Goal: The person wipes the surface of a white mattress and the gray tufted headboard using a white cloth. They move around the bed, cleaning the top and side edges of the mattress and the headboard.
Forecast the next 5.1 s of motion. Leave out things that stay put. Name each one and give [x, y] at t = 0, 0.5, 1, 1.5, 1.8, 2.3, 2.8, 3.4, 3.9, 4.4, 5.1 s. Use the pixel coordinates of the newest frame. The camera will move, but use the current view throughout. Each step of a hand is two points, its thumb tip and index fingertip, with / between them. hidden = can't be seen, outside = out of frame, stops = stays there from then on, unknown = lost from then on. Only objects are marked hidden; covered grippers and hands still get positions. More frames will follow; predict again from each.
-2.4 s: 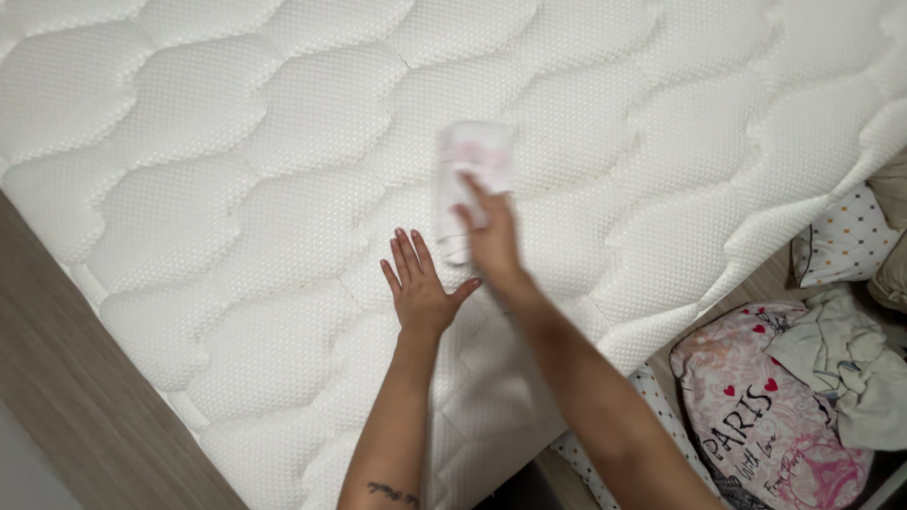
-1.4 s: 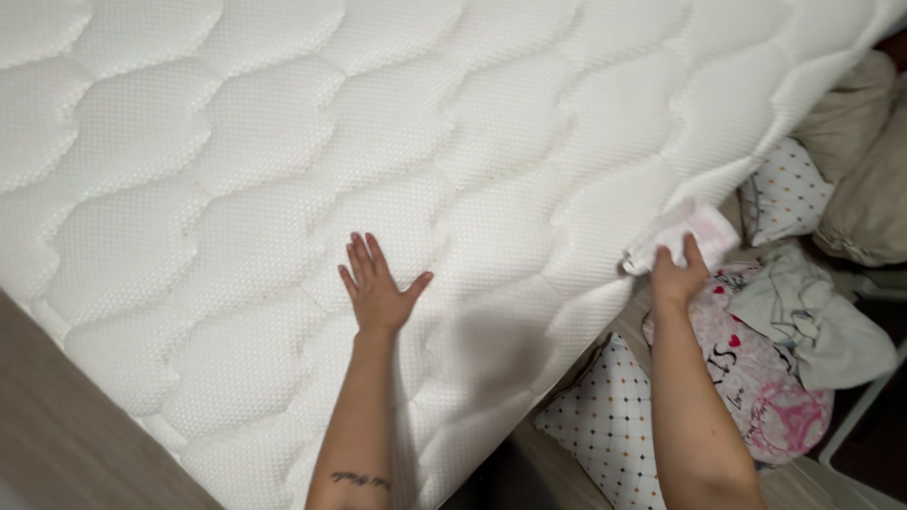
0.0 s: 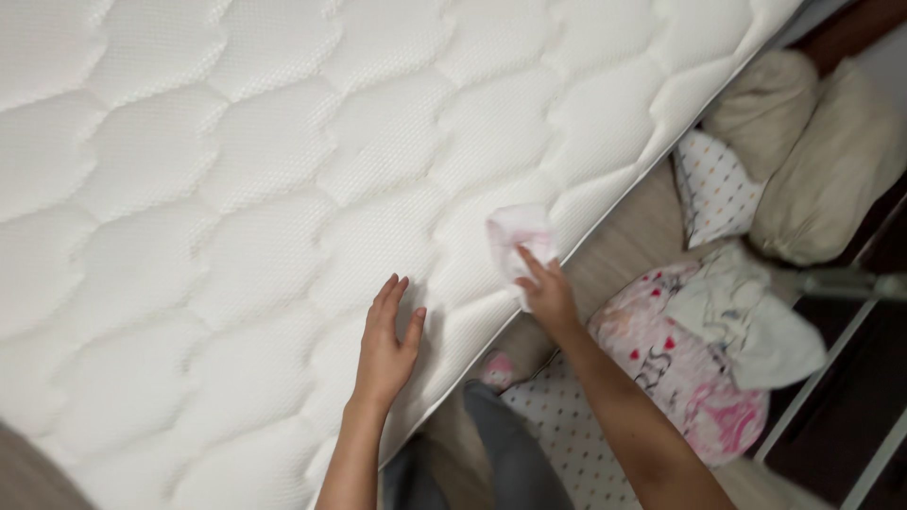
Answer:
white cloth with pink print: [520, 244] [655, 181] [428, 217] [607, 161] [638, 135] [384, 151] [636, 145] [533, 169] [597, 141] [768, 96] [574, 72]
left hand: [422, 311]/[405, 281] [477, 275]/[461, 244] [456, 252]/[443, 222] [436, 232]/[429, 211] [411, 217]/[407, 199] [395, 202]/[391, 183] [407, 192]/[404, 174] [465, 183]/[461, 163] [557, 150]/[545, 133] [639, 117]/[627, 100] [614, 80]/[600, 66]
right hand: [517, 280]/[521, 248] [620, 212]/[645, 177] [448, 264]/[432, 237] [598, 188]/[608, 161] [604, 157]/[625, 129] [404, 181]/[401, 167] [619, 179]/[627, 149] [541, 218]/[523, 192] [616, 181]/[598, 161] [746, 127]/[755, 91] [587, 123]/[571, 103]

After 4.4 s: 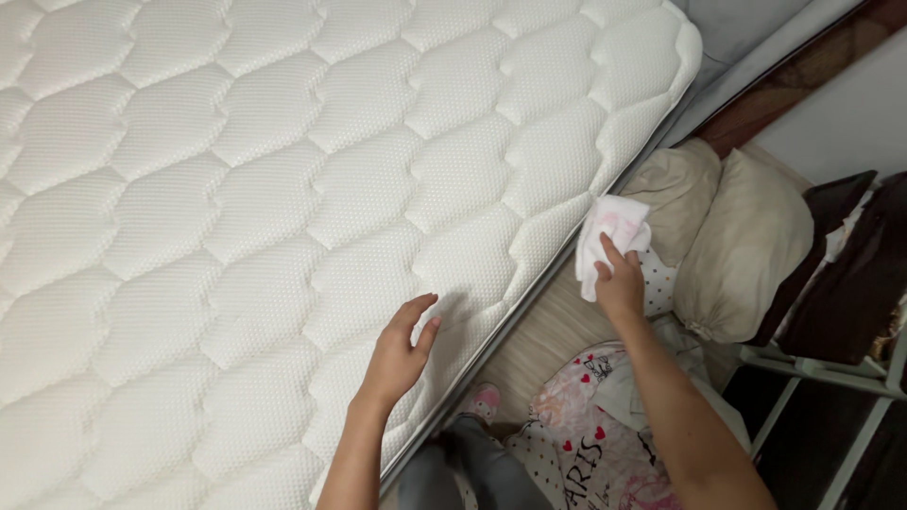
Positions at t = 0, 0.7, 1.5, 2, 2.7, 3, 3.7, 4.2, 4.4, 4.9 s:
white cloth with pink print: [611, 238] [425, 234] [645, 174] [628, 122] [611, 91] [648, 57] outside outside outside outside
left hand: [435, 320]/[433, 297] [420, 279]/[416, 259] [457, 196]/[453, 184] [511, 151]/[507, 137] [551, 140]/[548, 121] [592, 106]/[583, 87] outside outside outside outside
right hand: [597, 265]/[599, 234] [441, 279]/[425, 262] [624, 191]/[641, 164] [610, 141]/[645, 109] [617, 114]/[665, 63] [651, 85]/[699, 26] outside outside outside outside

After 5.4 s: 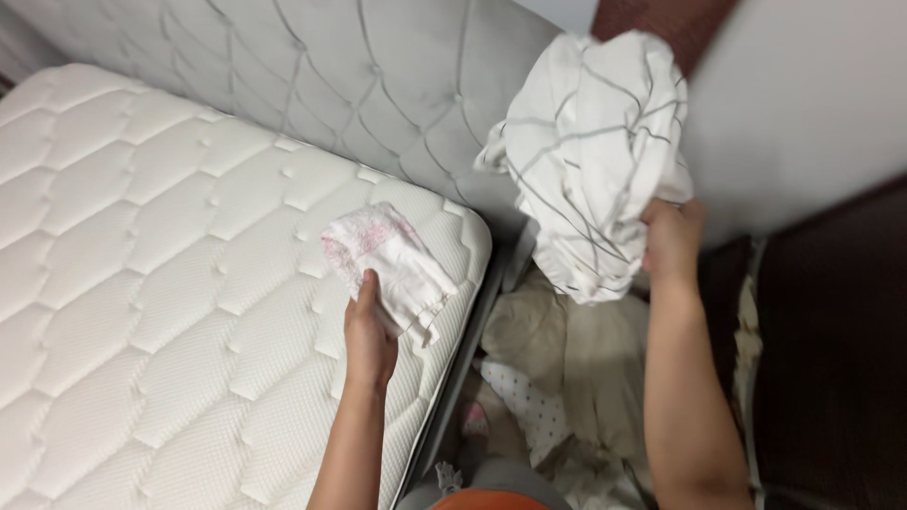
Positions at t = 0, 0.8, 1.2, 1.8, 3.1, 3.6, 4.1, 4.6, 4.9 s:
white cloth with pink print: [387, 266] [429, 329] [418, 337] [450, 329] [569, 41] outside [400, 69] [463, 138] [492, 131]
crumpled white sheet with dark grid lines: [592, 163] [595, 380] [554, 373] stops
left hand: [366, 276]/[384, 261] [407, 335]/[423, 314] [395, 349]/[409, 322] [471, 367]/[428, 303] [461, 154]/[461, 140] [428, 150]/[427, 138] [412, 161]/[400, 146] [447, 151]/[412, 130] [512, 133]/[466, 103]
right hand: [644, 209]/[645, 182] [622, 359]/[627, 335] [493, 362]/[495, 326] [442, 361]/[475, 287] [545, 58]/[578, 5] [458, 26]/outside [415, 94]/[386, 61] [473, 140]/[483, 109] [522, 141]/[511, 130]

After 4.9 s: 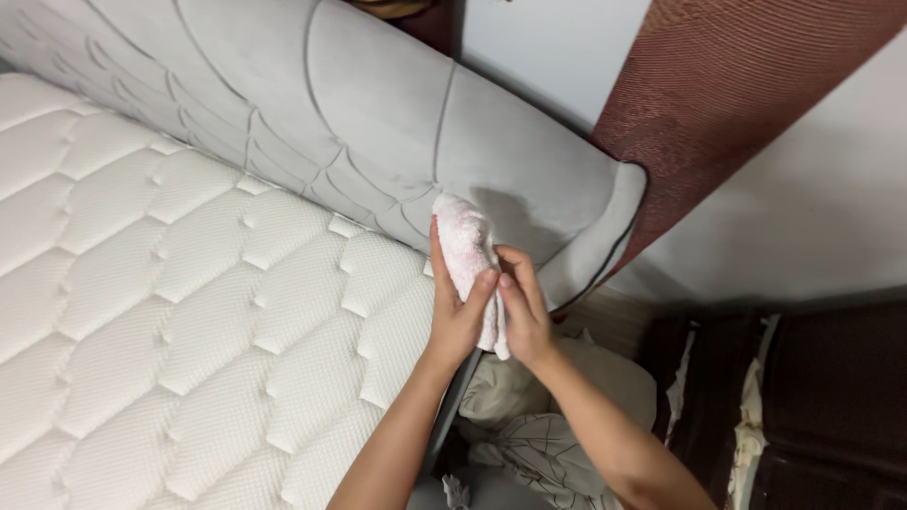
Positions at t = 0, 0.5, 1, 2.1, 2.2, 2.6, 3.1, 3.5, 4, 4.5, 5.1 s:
white cloth with pink print: [469, 259] [556, 222] [555, 225] [419, 273] [448, 283] [509, 292] [518, 255] [461, 231] [354, 192] [409, 204] [398, 99]
left hand: [492, 272]/[438, 219] [571, 261]/[550, 216] [554, 250]/[552, 227] [436, 293]/[404, 277] [456, 306]/[434, 287] [484, 343]/[473, 291] [424, 341]/[415, 310] [386, 345]/[373, 317] [362, 338]/[348, 313] [346, 318]/[334, 293] [304, 287]/[291, 261]
right hand: [505, 275]/[494, 252] [613, 182]/[609, 156] [599, 183]/[592, 160] [463, 313]/[463, 290] [458, 321]/[469, 291] [491, 310]/[514, 295] [516, 263]/[536, 255] [456, 234]/[485, 220] [358, 210]/[373, 179] [399, 212]/[430, 190] [392, 124]/[419, 63]

